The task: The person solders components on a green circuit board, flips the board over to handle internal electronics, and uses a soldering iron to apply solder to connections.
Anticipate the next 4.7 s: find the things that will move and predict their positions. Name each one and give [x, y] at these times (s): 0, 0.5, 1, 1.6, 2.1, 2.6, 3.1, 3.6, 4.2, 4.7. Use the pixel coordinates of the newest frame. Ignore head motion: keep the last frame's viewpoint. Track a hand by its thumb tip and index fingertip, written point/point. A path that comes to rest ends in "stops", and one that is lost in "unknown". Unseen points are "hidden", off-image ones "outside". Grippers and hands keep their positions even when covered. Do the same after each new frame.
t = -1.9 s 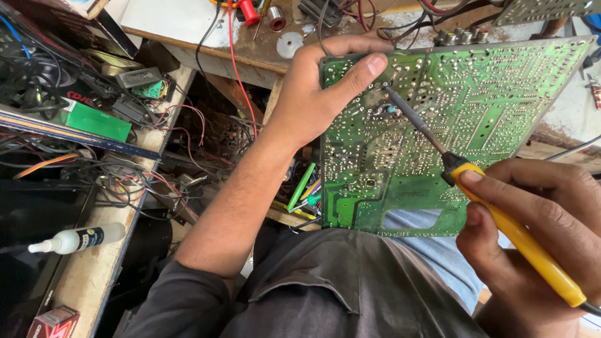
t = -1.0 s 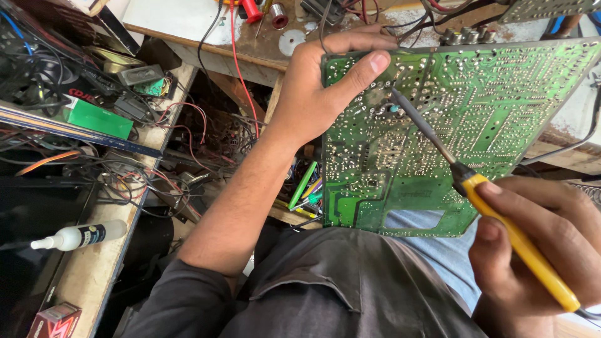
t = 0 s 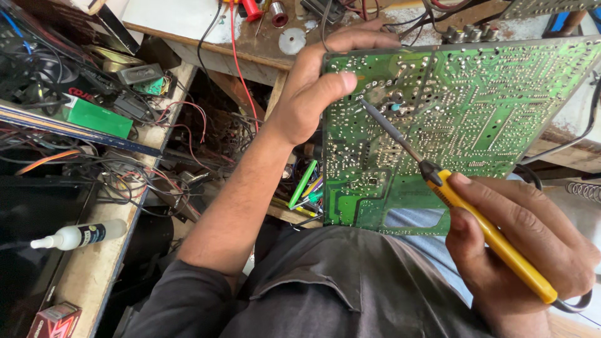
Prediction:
yellow-handled soldering iron: [453, 193] [454, 198] [457, 198] [456, 193] [458, 202] [450, 192] [449, 195] [442, 195] [438, 195] [442, 194]
left hand: [350, 82]/[382, 55] [341, 121]/[383, 55] [351, 126]/[378, 58] [353, 106]/[379, 54] [378, 69]/[383, 49] [380, 68]/[383, 51] [379, 64]/[385, 42] [380, 66]/[387, 42] [379, 65]/[387, 48] [376, 69]/[385, 48]
right hand: [458, 197]/[465, 179] [454, 210]/[462, 189] [456, 204]/[465, 194] [465, 203]/[469, 189] [470, 215]/[473, 196] [460, 199]/[462, 188] [447, 199]/[453, 182] [439, 208]/[440, 181] [435, 215]/[435, 186] [443, 210]/[443, 184]

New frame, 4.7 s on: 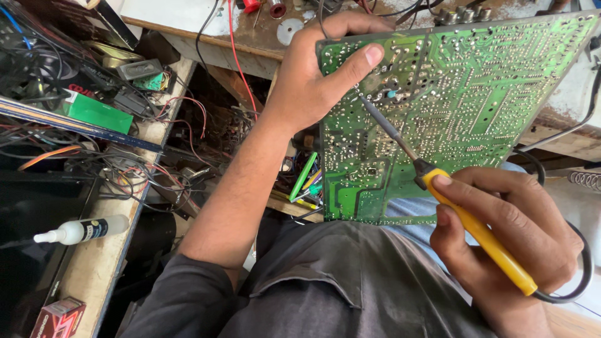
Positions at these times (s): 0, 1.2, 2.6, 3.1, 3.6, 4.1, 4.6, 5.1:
yellow-handled soldering iron: [441, 185] [469, 189] [459, 193] [466, 199] [455, 190] stops
left hand: [374, 58]/[383, 37] [345, 110]/[370, 35] [357, 109]/[370, 37] [358, 113]/[366, 37] [360, 111]/[370, 37] [342, 109]/[367, 36] stops
right hand: [442, 201]/[442, 175] [480, 207]/[482, 190] [459, 206]/[465, 186] [469, 213]/[477, 195] [457, 203]/[461, 182] [460, 203]/[463, 179] [458, 197]/[464, 185] [463, 197]/[468, 183]

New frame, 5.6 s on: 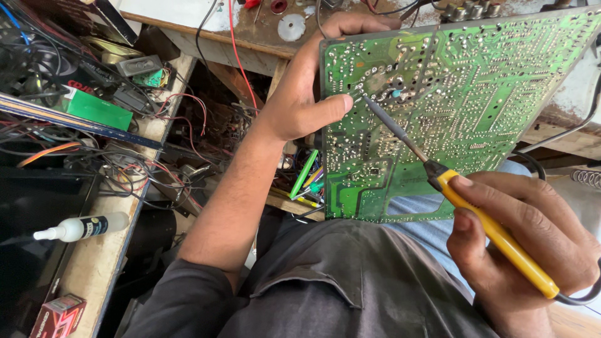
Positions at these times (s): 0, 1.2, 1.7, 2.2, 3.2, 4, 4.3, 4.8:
green circuit board: [435, 120] [431, 120] [429, 121] [430, 121] [422, 122] [421, 121] [417, 123] [414, 118]
yellow-handled soldering iron: [454, 187] [450, 186] [450, 185] [468, 175] [480, 171] outside outside outside
left hand: [346, 104]/[371, 34] [370, 40]/[376, 34] [369, 39]/[382, 33] [370, 39]/[384, 33] [360, 35]/[367, 30] [401, 14]/[391, 6] [367, 25]/[361, 11] [270, 4]/outside
right hand: [464, 199]/[467, 185] [458, 197]/[462, 181] [459, 193]/[462, 178] [486, 203]/[489, 176] [496, 193]/[500, 179] outside outside outside

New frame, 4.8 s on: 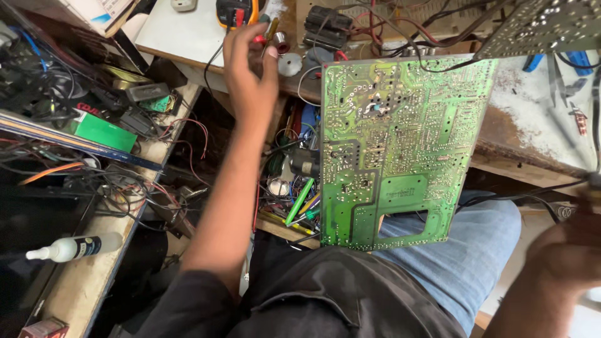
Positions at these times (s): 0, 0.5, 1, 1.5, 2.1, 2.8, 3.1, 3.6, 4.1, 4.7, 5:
yellow-handled soldering iron: [593, 179] [450, 168] [436, 147] [429, 152] [430, 145] [430, 133] [427, 137] [428, 136] [427, 136] [425, 139] [421, 139]
small red spool of solder wire: [281, 43] [283, 36] [296, 78] [296, 113] [320, 122] [322, 118] [325, 115] [329, 113] [305, 100] [301, 108] [305, 110]
left hand: [274, 51]/[263, 30] [290, 39]/[288, 21] [289, 59]/[298, 65] [320, 108]/[315, 97] [341, 114]/[336, 103] [342, 111]/[337, 100] [345, 110]/[340, 99] [348, 108]/[344, 98] [329, 94]/[325, 80] [321, 102]/[315, 91] [323, 104]/[321, 93]
right hand: [597, 230]/[582, 199] [475, 188]/[465, 170] [470, 158]/[453, 147] [466, 162]/[452, 152] [464, 156]/[447, 145] [471, 138]/[445, 132] [461, 143]/[443, 134] [462, 142]/[442, 133] [458, 142]/[442, 134] [458, 148]/[443, 139] [450, 153]/[438, 142]

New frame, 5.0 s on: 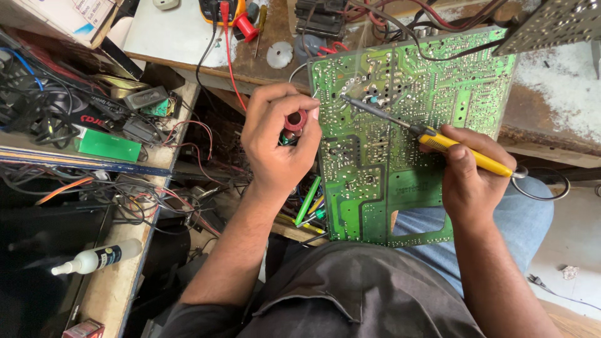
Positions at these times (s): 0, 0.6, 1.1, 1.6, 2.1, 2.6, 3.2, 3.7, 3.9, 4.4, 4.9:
yellow-handled soldering iron: [428, 137] [401, 170] [413, 163] [422, 160] [442, 135] [433, 128] [430, 129] [428, 130] [427, 132] [428, 133] [441, 132]
small red spool of solder wire: [295, 119] [299, 120] [295, 116] [297, 117] [305, 102] [311, 103] [319, 102] [289, 107] [288, 103] [307, 106] [296, 101]
left hand: [315, 111]/[310, 101] [317, 113]/[312, 103] [313, 111]/[311, 101] [313, 111]/[311, 102] [324, 98]/[311, 93] [328, 100]/[317, 92] [334, 101]/[327, 96] [311, 92]/[305, 88] [307, 92]/[306, 81] [325, 92]/[316, 73] [313, 84]/[310, 70]
right hand: [460, 152]/[447, 138] [410, 184]/[412, 165] [421, 177]/[426, 159] [431, 173]/[437, 160] [484, 142]/[460, 134] [475, 132]/[450, 121] [469, 135]/[447, 122] [465, 136]/[447, 122] [463, 138]/[445, 124] [463, 140]/[447, 126] [479, 141]/[460, 125]

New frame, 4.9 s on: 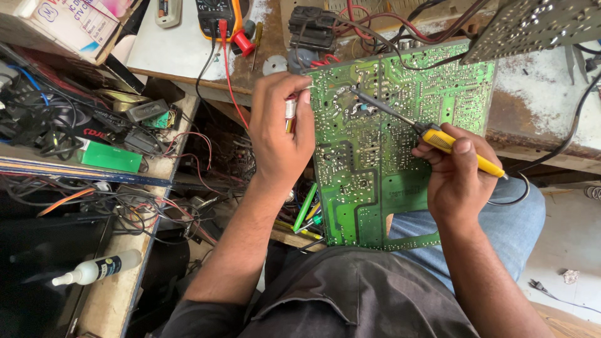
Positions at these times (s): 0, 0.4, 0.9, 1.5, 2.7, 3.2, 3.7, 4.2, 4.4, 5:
small red spool of solder wire: [290, 109] [311, 101] [314, 102] [317, 103] [302, 99] [304, 97] [324, 100] [329, 99] stops
left hand: [307, 93]/[303, 80] [326, 91]/[319, 78] [329, 94]/[323, 78] [331, 96]/[328, 76] [317, 84]/[319, 74] [323, 87]/[316, 70] [342, 92]/[337, 74] [345, 92]/[342, 71] [348, 91]/[345, 71] [349, 90]/[348, 74]
right hand: [465, 144]/[447, 130] [462, 143]/[444, 129] [464, 139]/[442, 124] [456, 142]/[441, 126] [459, 143]/[442, 129] [464, 145]/[447, 131] [464, 144]/[447, 131] [452, 148]/[440, 134] [450, 150]/[439, 135] [448, 152]/[439, 136]

